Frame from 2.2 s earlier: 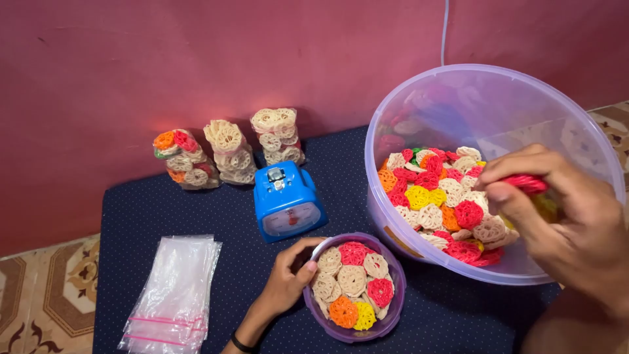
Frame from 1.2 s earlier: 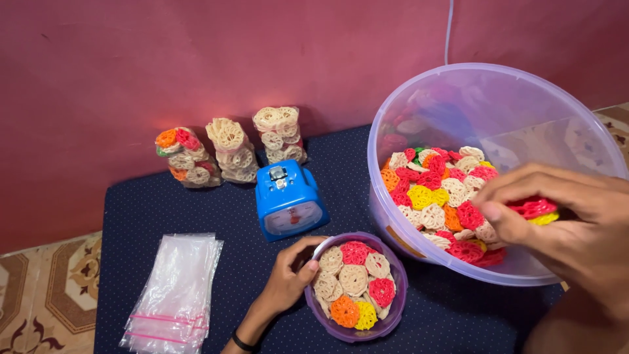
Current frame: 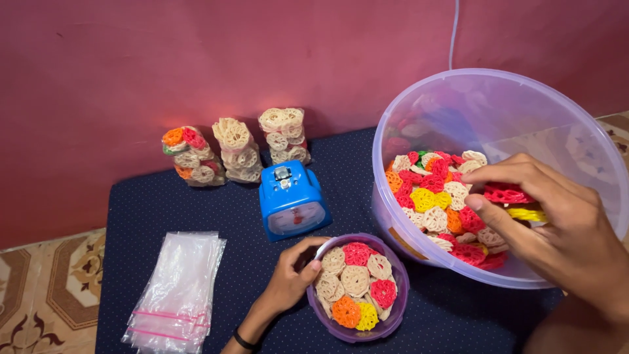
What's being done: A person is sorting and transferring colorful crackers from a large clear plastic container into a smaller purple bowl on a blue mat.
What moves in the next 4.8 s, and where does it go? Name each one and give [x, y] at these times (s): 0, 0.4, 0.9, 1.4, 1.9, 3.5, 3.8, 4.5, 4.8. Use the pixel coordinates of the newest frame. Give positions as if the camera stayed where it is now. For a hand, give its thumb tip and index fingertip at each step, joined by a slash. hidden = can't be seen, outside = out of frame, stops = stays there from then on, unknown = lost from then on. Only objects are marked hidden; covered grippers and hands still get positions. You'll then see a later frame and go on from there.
yellow round cracker: [527, 213] [537, 215] [532, 213] [550, 211] hidden hidden hidden [367, 281] [370, 282]
small stack of red crackers: [507, 195] [521, 195] [515, 198] hidden hidden hidden hidden hidden hidden
right hand: [471, 205]/[470, 178] [482, 199]/[485, 171] [475, 205]/[477, 178] [492, 190]/[488, 175] [562, 326]/[521, 311] unknown

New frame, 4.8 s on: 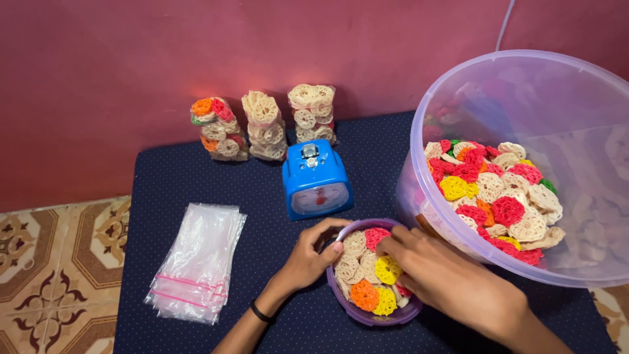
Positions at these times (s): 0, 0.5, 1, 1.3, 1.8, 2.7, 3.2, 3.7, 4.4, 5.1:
yellow round cracker: [387, 269] [376, 278] [375, 277] [370, 274] [366, 265] stops
right hand: [401, 278]/[378, 254] [395, 290]/[374, 258] [396, 290]/[386, 273] [384, 289]/[372, 259] [371, 272]/[372, 259] outside/[482, 335] unknown

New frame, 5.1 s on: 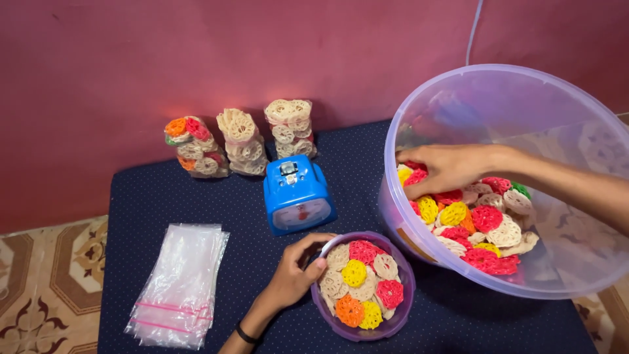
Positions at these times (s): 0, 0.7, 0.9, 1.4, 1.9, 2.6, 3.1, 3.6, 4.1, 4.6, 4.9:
handful of mixed-color crackers: [413, 175] [512, 129] [590, 192] [549, 217] [569, 200] [590, 189] [590, 195] [594, 199] [573, 214] [564, 218] [563, 215]
red round cracker: hidden hidden hidden hidden [535, 180] [535, 183] [529, 183] [532, 186] [511, 198] [504, 202] [503, 199]
right hand: [405, 196]/[398, 167] [485, 162]/[470, 135] [555, 203]/[553, 165] [506, 232]/[510, 194] [523, 210]/[537, 173] [555, 188]/[563, 156] [547, 193]/[562, 160] [549, 198]/[562, 164] [526, 214]/[539, 185] [518, 218]/[526, 189] [520, 211]/[529, 186]

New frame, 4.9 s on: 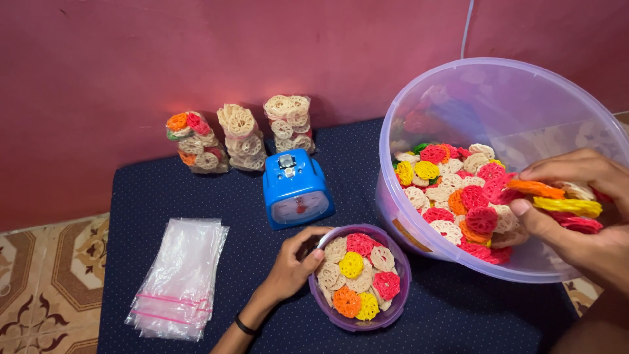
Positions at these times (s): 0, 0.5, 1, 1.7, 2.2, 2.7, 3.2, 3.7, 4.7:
handful of mixed-color crackers: [558, 204] [544, 214] [547, 212] [550, 212] [559, 209] [578, 201] [593, 205] [590, 206] [608, 204]
red round cracker: [499, 190] [487, 205] [488, 205] [489, 203] [493, 194] [518, 175] [534, 175] [525, 180] [532, 193]
right hand: [516, 200]/[525, 176] [497, 219]/[507, 190] [502, 212]/[503, 182] [499, 216]/[506, 189] [507, 206]/[501, 190] [518, 191]/[542, 180] [527, 189]/[562, 180] [523, 221]/[556, 198] [524, 185]/[581, 225]

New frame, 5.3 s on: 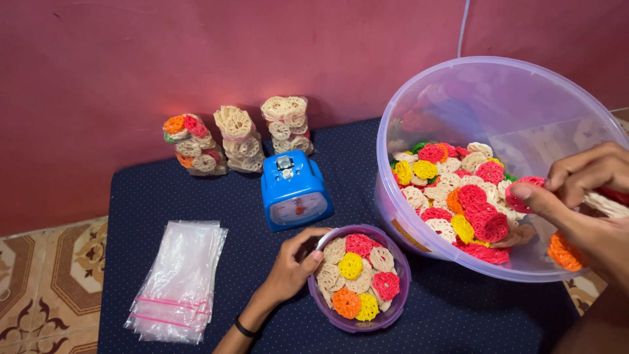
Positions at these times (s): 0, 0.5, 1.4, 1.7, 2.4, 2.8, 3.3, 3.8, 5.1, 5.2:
handful of mixed-color crackers: [603, 205] [586, 213] [566, 218] [579, 209] [579, 213] hidden hidden hidden hidden hidden
red round cracker: [526, 193] [513, 205] [500, 207] [531, 201] [534, 207] [554, 204] [541, 205] [522, 191] [351, 281] [340, 287]
right hand: [519, 179]/[566, 211] [500, 205]/[545, 224] [488, 237]/[508, 221] [513, 205]/[528, 195] [513, 204]/[525, 182] [518, 200]/[532, 186] [514, 205]/[527, 169] [513, 199]/[521, 170] [345, 297]/[333, 290] [350, 289]/[341, 283]

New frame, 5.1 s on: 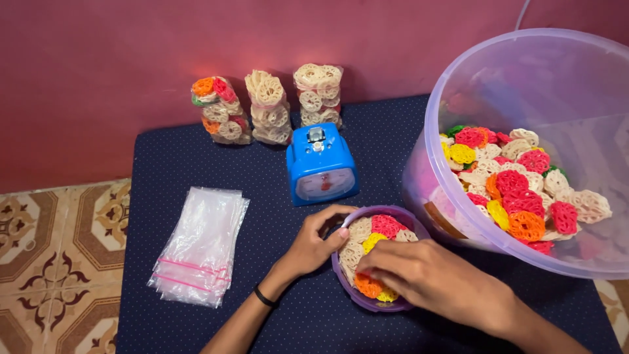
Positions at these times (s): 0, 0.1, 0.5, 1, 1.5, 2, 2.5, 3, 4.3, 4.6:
red round cracker: [381, 263] [369, 268] [370, 273] [370, 272] [369, 278] stops
right hand: [372, 279]/[360, 270] [379, 271]/[369, 264] [382, 277]/[365, 269] [383, 274]/[360, 260] [379, 294]/[365, 265] [381, 284]/[368, 270] [387, 290]/[372, 270] [407, 320]/[394, 281] outside/[613, 140] [477, 142]/[471, 112]

